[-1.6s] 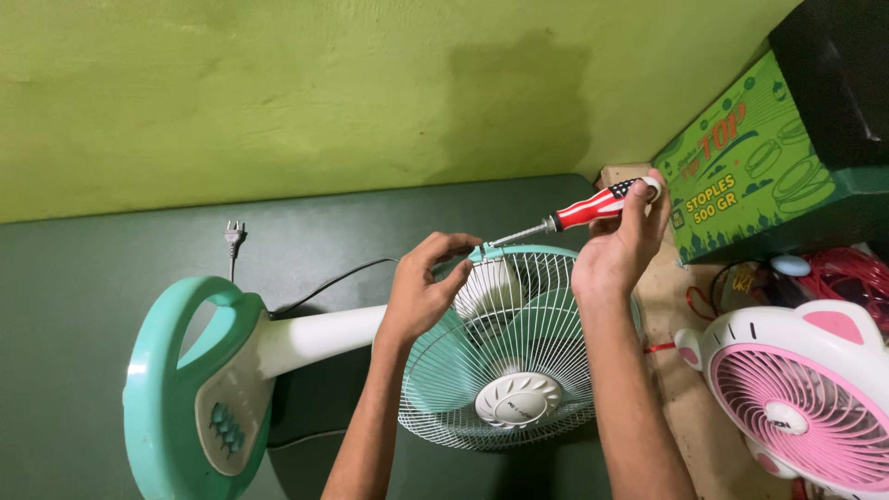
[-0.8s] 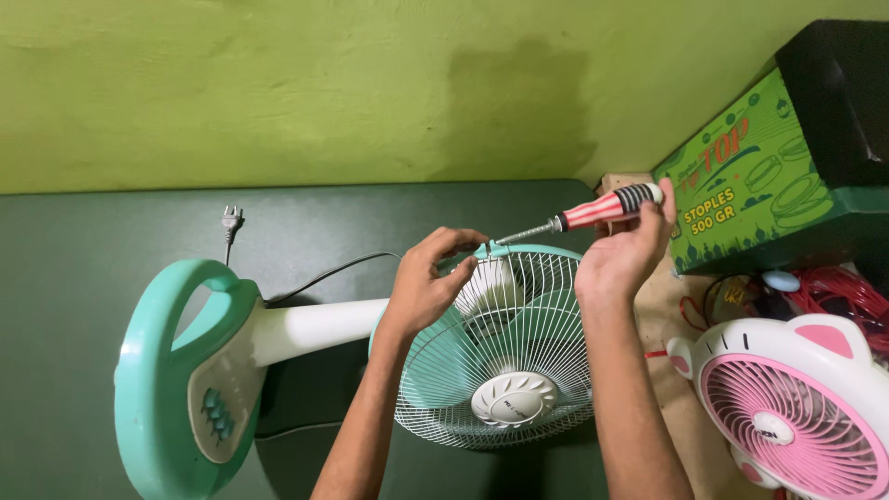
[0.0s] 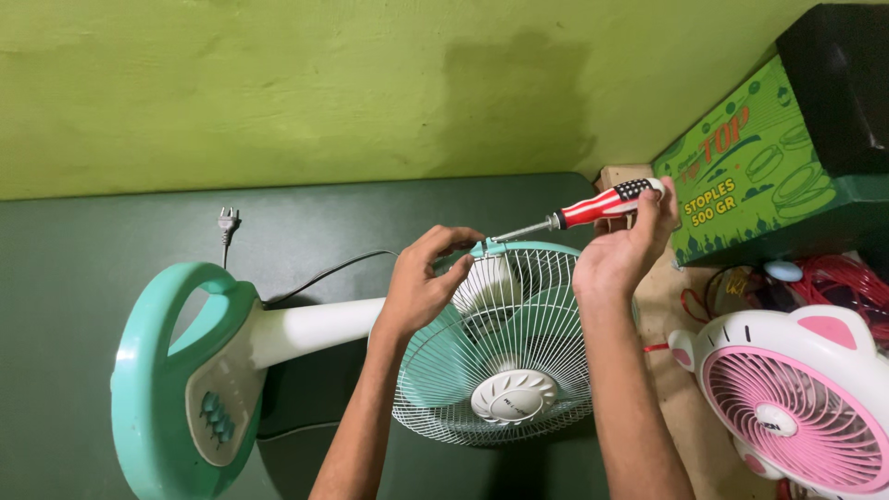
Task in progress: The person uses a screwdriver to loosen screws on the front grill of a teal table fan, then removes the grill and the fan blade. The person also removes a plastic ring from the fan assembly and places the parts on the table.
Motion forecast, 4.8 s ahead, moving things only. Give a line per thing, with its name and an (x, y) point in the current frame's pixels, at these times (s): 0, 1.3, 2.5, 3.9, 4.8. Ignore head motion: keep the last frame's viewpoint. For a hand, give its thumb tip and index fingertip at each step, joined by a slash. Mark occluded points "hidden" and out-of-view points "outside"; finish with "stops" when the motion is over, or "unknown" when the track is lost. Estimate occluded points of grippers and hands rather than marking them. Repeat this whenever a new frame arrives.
left hand: (471, 260)/(478, 238) (470, 261)/(476, 237) (461, 251)/(460, 247) (466, 255)/(484, 237) (473, 256)/(477, 239)
right hand: (657, 195)/(667, 182) (653, 199)/(659, 180) (656, 194)/(649, 183) (654, 195)/(645, 180) (653, 192)/(649, 175)

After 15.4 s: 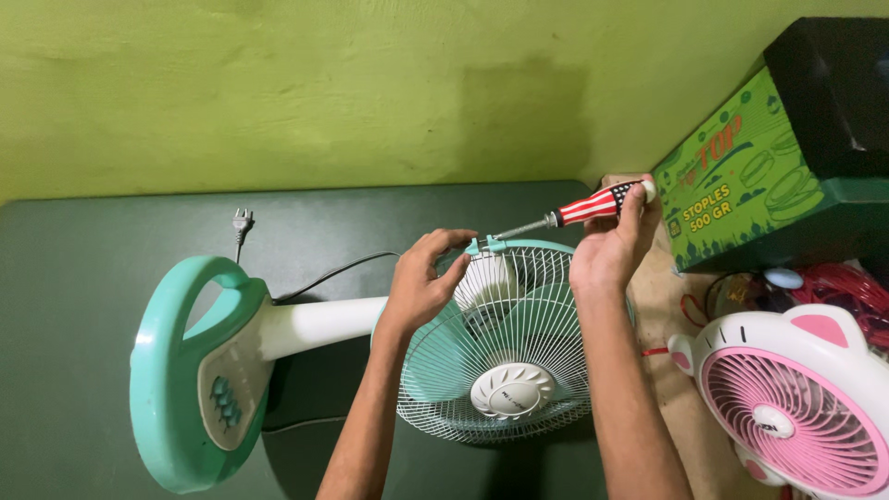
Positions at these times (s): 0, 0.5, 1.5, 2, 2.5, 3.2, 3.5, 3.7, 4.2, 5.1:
screwdriver with stars-and-stripes handle: (575, 212) (575, 214) (579, 206) (581, 204) (598, 181) (70, 352) outside outside outside (89, 353)
left hand: (470, 258)/(472, 235) (471, 254)/(468, 234) (475, 251)/(470, 241) (477, 248)/(472, 242) (469, 245)/(461, 224) (68, 405)/(63, 362) outside outside outside outside/(3, 359)
right hand: (644, 191)/(648, 178) (643, 197)/(642, 181) (642, 193)/(642, 178) (633, 191)/(645, 171) (637, 168)/(670, 158) (30, 322)/(34, 252) outside outside outside/(11, 341) (96, 363)/(111, 346)

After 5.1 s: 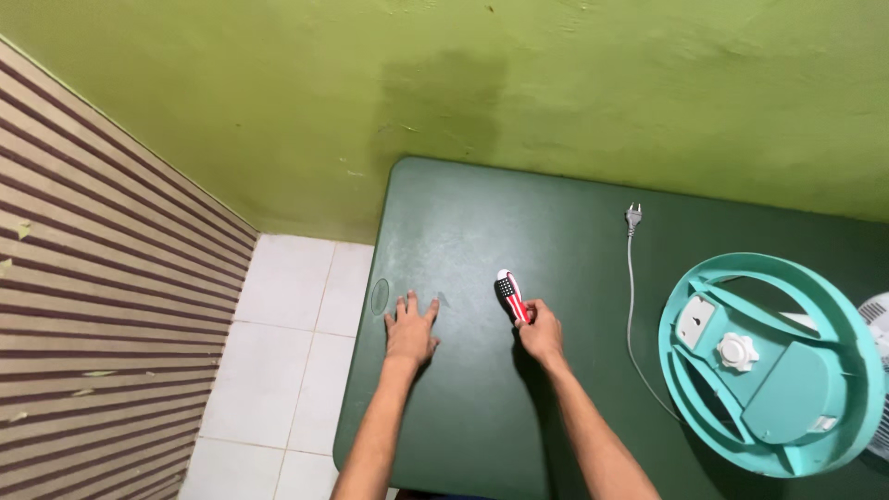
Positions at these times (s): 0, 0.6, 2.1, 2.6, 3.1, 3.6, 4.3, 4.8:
screwdriver with stars-and-stripes handle: (518, 308) (493, 309) (497, 274) stops
left hand: (436, 342)/(436, 298) (425, 353)/(428, 306) outside outside outside outside outside outside
right hand: (518, 319)/(526, 304) (483, 321)/(501, 300) outside outside outside outside outside outside

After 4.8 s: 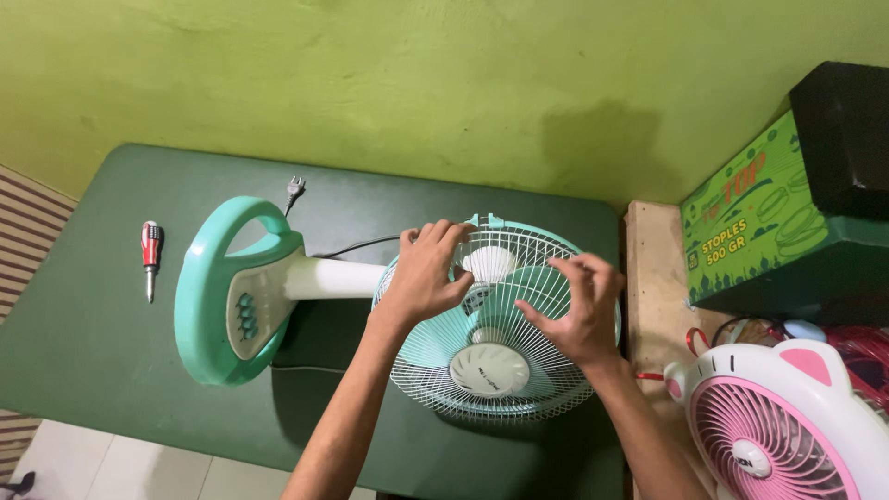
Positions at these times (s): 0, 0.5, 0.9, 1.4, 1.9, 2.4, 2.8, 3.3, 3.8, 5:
screwdriver with stars-and-stripes handle: (150, 258) (150, 258) (150, 258) (150, 258) (150, 258) (150, 258) (150, 258) (150, 258) (150, 258) (192, 268)
white wire front fan grill: (489, 349) (491, 350) (490, 352) (494, 330) (216, 334) (3, 326) outside (80, 247) (111, 260) (125, 239)
left hand: (466, 274)/(471, 229) (402, 305)/(385, 269) (401, 364)/(371, 316) (367, 355)/(334, 310) outside/(1, 379) outside outside outside outside outside
right hand: (517, 304)/(561, 260) (569, 334)/(614, 288) (576, 384)/(627, 330) (584, 383)/(641, 344) (299, 344)/(331, 298) (30, 283)/(66, 250) (18, 240)/(61, 221) (98, 231)/(147, 213) (136, 237)/(157, 229) (162, 289)/(170, 291)

